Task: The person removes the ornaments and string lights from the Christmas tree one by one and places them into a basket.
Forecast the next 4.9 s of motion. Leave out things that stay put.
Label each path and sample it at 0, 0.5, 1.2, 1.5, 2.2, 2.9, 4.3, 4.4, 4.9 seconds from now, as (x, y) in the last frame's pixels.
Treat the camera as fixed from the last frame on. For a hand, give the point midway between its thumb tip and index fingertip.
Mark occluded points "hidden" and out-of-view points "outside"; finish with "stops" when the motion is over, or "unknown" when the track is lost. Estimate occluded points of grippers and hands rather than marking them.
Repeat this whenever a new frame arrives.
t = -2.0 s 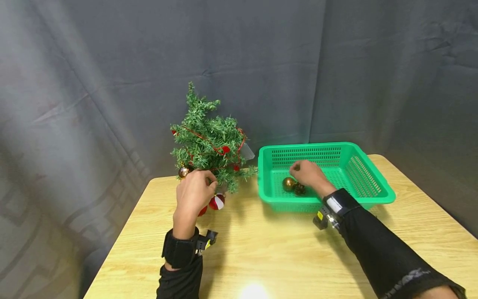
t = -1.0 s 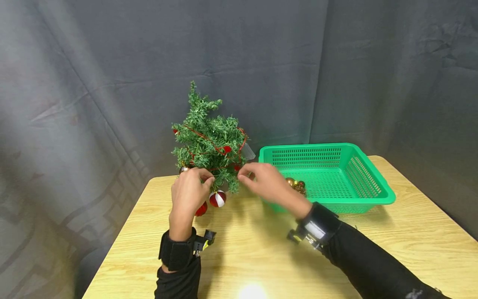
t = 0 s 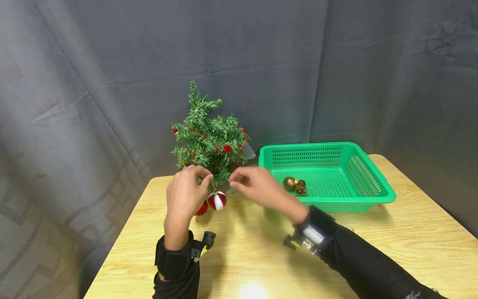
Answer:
red and white ball ornament: (217, 200) (226, 204) (233, 206) (231, 202) (241, 198) (248, 191) (259, 184) (259, 183) (265, 180)
left hand: (213, 178) (223, 182) (225, 183) (214, 175) (185, 171) (178, 183) (184, 189) (184, 188) (184, 185)
right hand: (231, 186) (223, 187) (225, 185) (227, 185) (237, 179) (244, 173) (255, 163) (256, 162) (263, 160)

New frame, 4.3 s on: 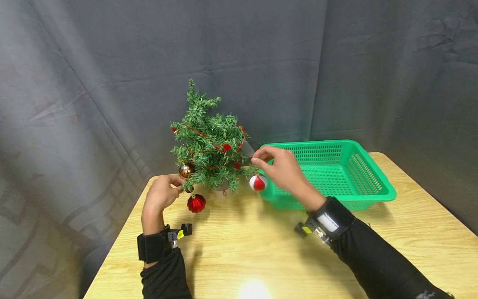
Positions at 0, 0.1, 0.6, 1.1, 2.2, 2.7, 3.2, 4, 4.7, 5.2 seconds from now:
red and white ball ornament: (258, 183) (259, 182) (265, 179) (269, 177) (277, 186) (278, 189) stops
large red ribbed ball ornament: (196, 203) (196, 203) (197, 203) (197, 203) (195, 202) (194, 201) (186, 215) (198, 215) (208, 222) (208, 221)
left hand: (183, 188) (183, 187) (183, 184) (182, 183) (181, 186) (179, 186) (177, 189) (185, 190) (195, 197) (198, 198)
right hand: (255, 162) (255, 161) (262, 159) (268, 158) (278, 170) (282, 180) (284, 185) (249, 170) (200, 207) (201, 201)

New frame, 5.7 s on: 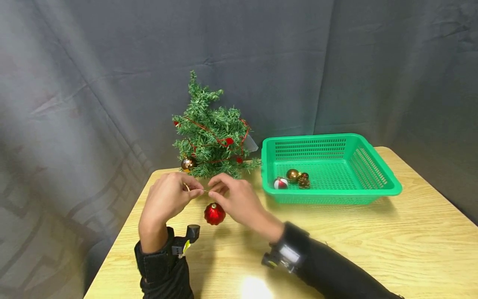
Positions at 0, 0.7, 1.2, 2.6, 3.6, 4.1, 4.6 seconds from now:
large red ribbed ball ornament: (215, 213) (236, 196) (246, 189) (271, 169) (309, 173) (317, 176) (315, 188)
left hand: (203, 193) (215, 198) (221, 189) (220, 183) (221, 183) (222, 183) (217, 181)
right hand: (210, 192) (233, 172) (240, 168) (269, 144) (321, 150) (323, 163) (318, 181)

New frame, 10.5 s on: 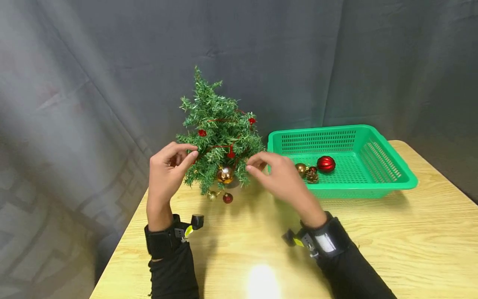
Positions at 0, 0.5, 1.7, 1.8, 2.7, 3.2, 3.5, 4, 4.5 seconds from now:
large shiny gold ball ornament: (226, 174) (226, 174) (223, 176) (224, 175) (224, 177) (222, 177) (219, 179) (217, 184) (232, 188)
left hand: (196, 151) (214, 151) (210, 153) (211, 154) (211, 153) (205, 151) (203, 153) (213, 159) (224, 163)
right hand: (249, 168) (229, 177) (228, 178) (227, 178) (225, 178) (222, 180) (220, 181) (219, 187) (219, 182)

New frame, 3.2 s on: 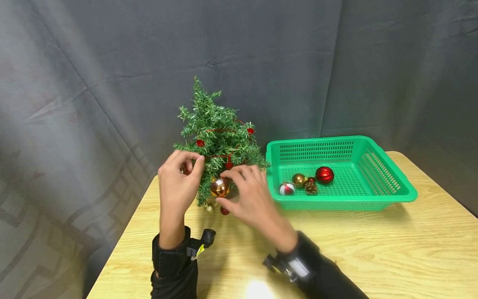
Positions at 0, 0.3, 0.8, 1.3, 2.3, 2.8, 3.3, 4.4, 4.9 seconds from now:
large shiny gold ball ornament: (220, 187) (217, 189) (215, 195) (231, 199) (236, 208) (239, 207) (248, 205) (257, 193) (263, 188)
left hand: (203, 160) (201, 163) (211, 169) (223, 173) (235, 179) (231, 179) (170, 167) unknown
right hand: (220, 190) (218, 191) (217, 197) (217, 192) (232, 183) (233, 183) (240, 177) (251, 170) (259, 166)

